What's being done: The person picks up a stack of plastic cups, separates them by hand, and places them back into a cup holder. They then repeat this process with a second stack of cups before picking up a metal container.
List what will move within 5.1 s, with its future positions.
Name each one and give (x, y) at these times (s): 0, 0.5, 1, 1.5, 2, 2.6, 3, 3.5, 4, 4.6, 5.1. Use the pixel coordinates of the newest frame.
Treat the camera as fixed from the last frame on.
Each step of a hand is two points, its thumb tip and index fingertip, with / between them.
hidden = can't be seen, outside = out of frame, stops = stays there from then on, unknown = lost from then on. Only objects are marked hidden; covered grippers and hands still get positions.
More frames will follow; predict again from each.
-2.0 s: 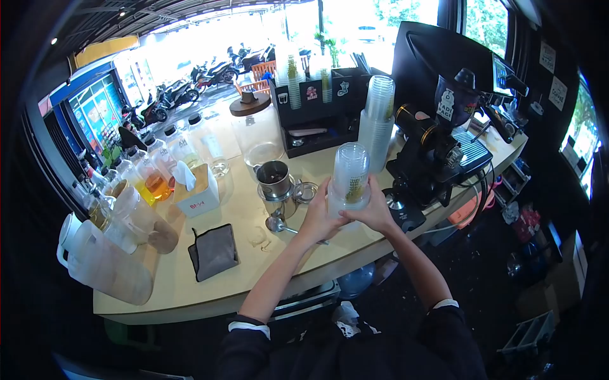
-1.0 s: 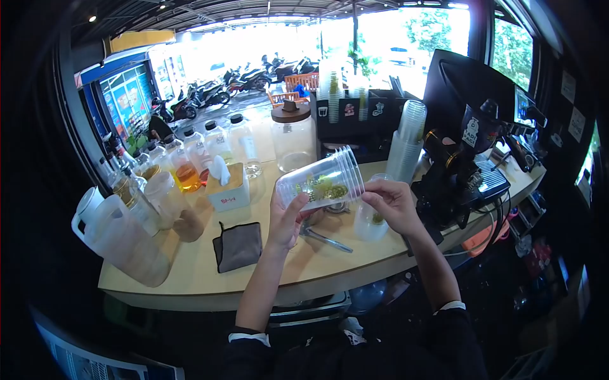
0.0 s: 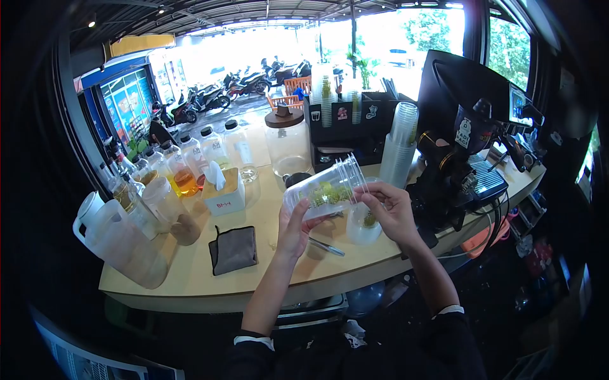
short stack of clear printed plastic cups: (325, 190) (332, 193) (330, 195) (324, 192) (325, 171) (369, 70) (355, 75) (352, 87) stops
short stack of clear printed plastic cups: (364, 220) (364, 220) (364, 220) (364, 220) (364, 220) (364, 220) (364, 220) (364, 220) (364, 220) (364, 220) (368, 207)
left hand: (303, 196)/(307, 185) (316, 200)/(311, 185) (322, 206)/(307, 181) (313, 198)/(299, 177) (334, 180)/(306, 143) (358, 142)/(335, 117) (381, 182)/(382, 167) (377, 182)/(376, 177) (377, 182)/(377, 178) (354, 187)/(353, 183) (361, 229)/(351, 192)
right hand: (362, 196)/(355, 188) (363, 203)/(356, 197) (362, 201)/(353, 200) (350, 209)/(341, 202) (365, 181)/(372, 151) (367, 69)/(376, 45) (350, 69)/(353, 52) (348, 82)/(348, 69) (347, 84)/(349, 62) (388, 174)/(394, 159) (358, 230)/(370, 195)

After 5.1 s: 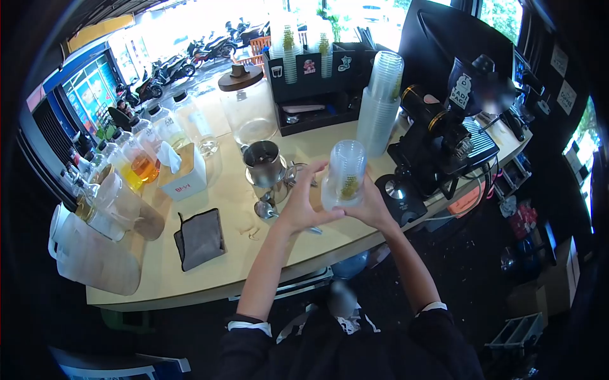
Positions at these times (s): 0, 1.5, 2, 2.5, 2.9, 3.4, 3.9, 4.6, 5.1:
short stack of clear printed plastic cups: (345, 175) (277, 170) (273, 177) (271, 179) (269, 177) (268, 176) (274, 154) (327, 91) (327, 10)
left hand: (339, 206)/(324, 162) (258, 182)/(245, 163) (257, 196)/(237, 177) (254, 198)/(235, 176) (250, 195)/(236, 174) (245, 184)/(239, 168) (262, 151)/(251, 137) (349, 112)/(301, 45) (335, 85)/(315, 62)
right hand: (336, 206)/(348, 162) (324, 172)/(320, 141) (310, 176)/(297, 173) (306, 178)/(292, 173) (299, 184)/(289, 176) (295, 183)/(287, 176) (290, 199)/(285, 178) (324, 90)/(335, 46) (321, 6)/outside

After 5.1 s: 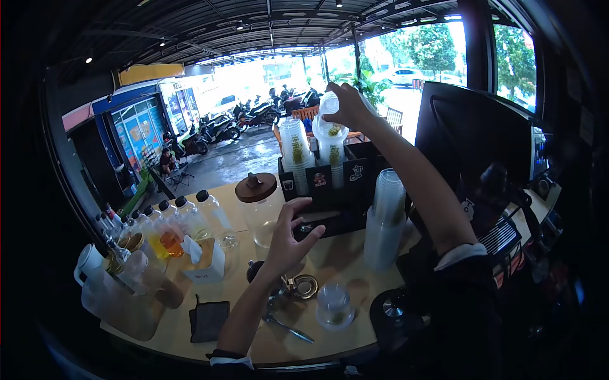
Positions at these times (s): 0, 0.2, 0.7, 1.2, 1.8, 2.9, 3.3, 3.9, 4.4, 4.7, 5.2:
short stack of clear printed plastic cups: (331, 119) (331, 123) (330, 141) (329, 140) (326, 144) stops
short stack of clear printed plastic cups: (334, 305) (334, 305) (334, 305) (334, 305) (334, 305) (336, 306) (340, 285) (264, 317) (257, 318) (262, 312) (272, 285)
left hand: (323, 227)/(307, 198) (332, 246)/(330, 224) (340, 286)/(342, 276) (334, 274)/(337, 261) (312, 291)/(310, 273) (327, 333)/(314, 291) (327, 333)/(310, 287) (253, 322)/(247, 290) (247, 324)/(243, 295) (251, 314)/(247, 290) (280, 291)/(252, 249)
right hand: (322, 118)/(327, 86) (322, 117)/(323, 95) (318, 137)/(324, 112) (322, 130)/(321, 105) (339, 295)/(352, 272) (320, 329)/(344, 295) (330, 316)/(354, 277) (299, 334)/(294, 315) (290, 330)/(284, 319) (297, 326)/(289, 316) (319, 311)/(334, 279)

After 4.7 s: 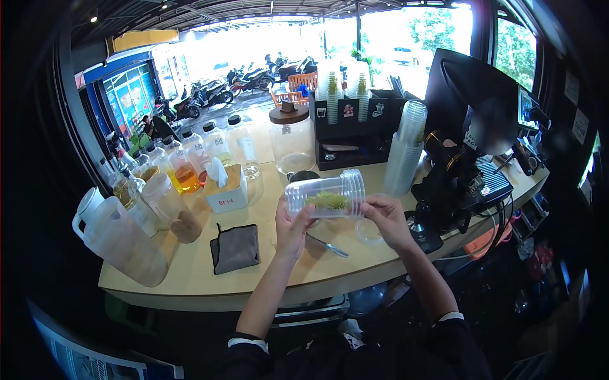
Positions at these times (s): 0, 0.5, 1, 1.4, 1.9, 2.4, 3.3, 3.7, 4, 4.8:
short stack of clear printed plastic cups: (325, 197) (341, 163) (383, 80) (365, 50) (359, 71) stops
small stack of clear printed plastic cups: (369, 228) (369, 228) (369, 228) (369, 228) (369, 228) (369, 228) (375, 217) (374, 207) stops
left hand: (312, 203)/(300, 186) (350, 167)/(320, 135) (385, 120)/(354, 81) (371, 127)/(355, 100) (369, 133)/(355, 108) (372, 138)/(360, 114) (381, 216)/(371, 185) (365, 206)/(356, 178) stops
right hand: (362, 207)/(351, 200) (385, 183)/(395, 155) (382, 82)/(393, 55) (360, 43)/(365, 23) (353, 66)/(353, 50) (352, 70)/(357, 56) (390, 200)/(395, 186) (397, 222)/(395, 213) (401, 217)/(396, 209) (404, 206)/(396, 203)

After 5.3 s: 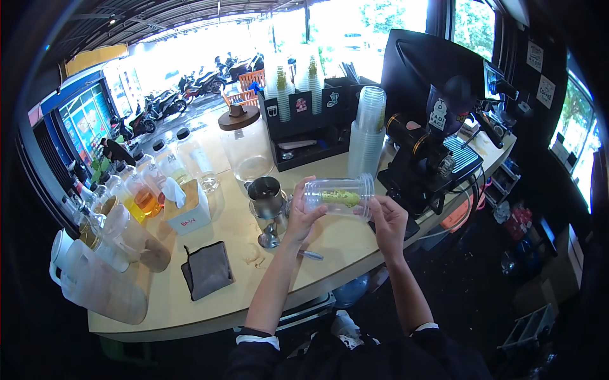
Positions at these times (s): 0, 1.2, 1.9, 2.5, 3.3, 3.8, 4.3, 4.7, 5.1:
small stack of clear printed plastic cups: (339, 197) (330, 164) (348, 99) (340, 68) hidden hidden hidden (357, 81) (357, 81)
tall stack of clear plastic cups: (367, 134) (367, 134) (367, 134) (367, 134) (367, 134) (367, 134) (363, 142) (324, 143) (321, 154)
left hand: (325, 205)/(313, 174) (321, 149)/(319, 149) (369, 114)/(333, 75) (335, 100)/(320, 80) (335, 104)/(327, 84) (354, 123)/(336, 96) (375, 150)/(350, 129) (338, 157)/(320, 131) (333, 163)/(304, 137)
right hand: (372, 198)/(364, 195) (354, 183)/(349, 177) (357, 95)/(366, 64) (339, 60)/(345, 41) (333, 93)/(336, 85) (332, 65)/(335, 61) (342, 59)/(345, 50) (350, 131)/(351, 111) (327, 153)/(320, 121)

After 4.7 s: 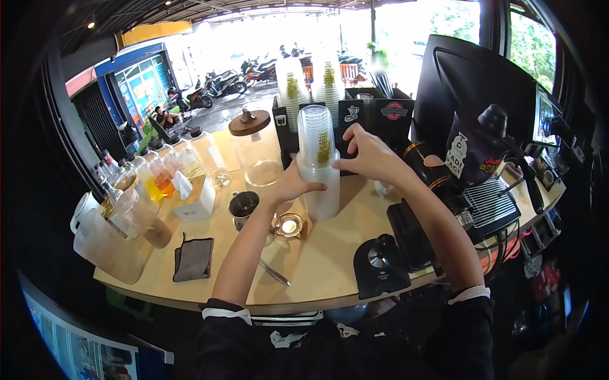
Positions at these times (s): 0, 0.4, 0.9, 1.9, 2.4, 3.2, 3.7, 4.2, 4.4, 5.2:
tall stack of clear plastic cups: (319, 166) (315, 177) (315, 184) (315, 178) stops
short stack of clear printed plastic cups: (316, 133) (311, 138) (306, 118) (295, 118) (311, 82) (363, 68) (365, 78) (364, 93) (364, 97) (363, 87)
left hand: (327, 187)/(317, 152) (322, 191)/(299, 156) (323, 186)/(293, 147) (273, 125)/(257, 105) (311, 93)/(273, 60) (332, 130)/(321, 103) (324, 136)/(321, 119) unknown
right hand: (337, 160)/(349, 134) (312, 180)/(319, 140) (307, 159)/(319, 119) (334, 97)/(331, 83) (325, 92)/(315, 32) (355, 61)/(364, 36) (360, 70)/(360, 50) (358, 91)/(355, 72) (359, 97)/(355, 78) (351, 78)/(351, 70)

